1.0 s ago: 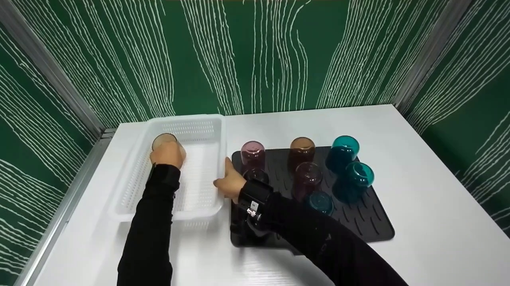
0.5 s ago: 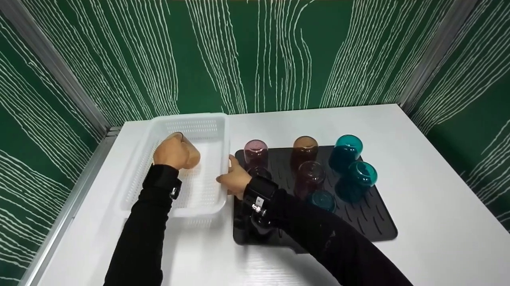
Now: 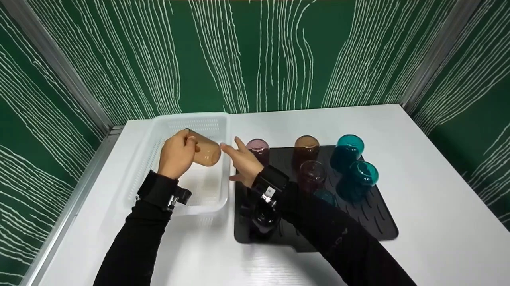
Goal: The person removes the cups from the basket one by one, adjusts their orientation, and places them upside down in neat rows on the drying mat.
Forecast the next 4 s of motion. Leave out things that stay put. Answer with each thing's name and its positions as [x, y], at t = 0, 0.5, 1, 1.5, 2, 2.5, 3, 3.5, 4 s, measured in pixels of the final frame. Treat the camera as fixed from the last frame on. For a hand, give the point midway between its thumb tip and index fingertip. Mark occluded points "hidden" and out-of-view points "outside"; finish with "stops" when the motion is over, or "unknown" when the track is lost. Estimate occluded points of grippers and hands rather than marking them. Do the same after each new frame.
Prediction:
amber translucent cup: [201, 149] [223, 148] [237, 151] [262, 154] [330, 161] [356, 178] [365, 199] [361, 215] hidden
left hand: [205, 139] [223, 141] [234, 147] [255, 163] [271, 201] [264, 217] [259, 219] [258, 224] unknown
right hand: [239, 140] [245, 127] [252, 132] [275, 138] [341, 147] [370, 164] [370, 186] [364, 199] unknown

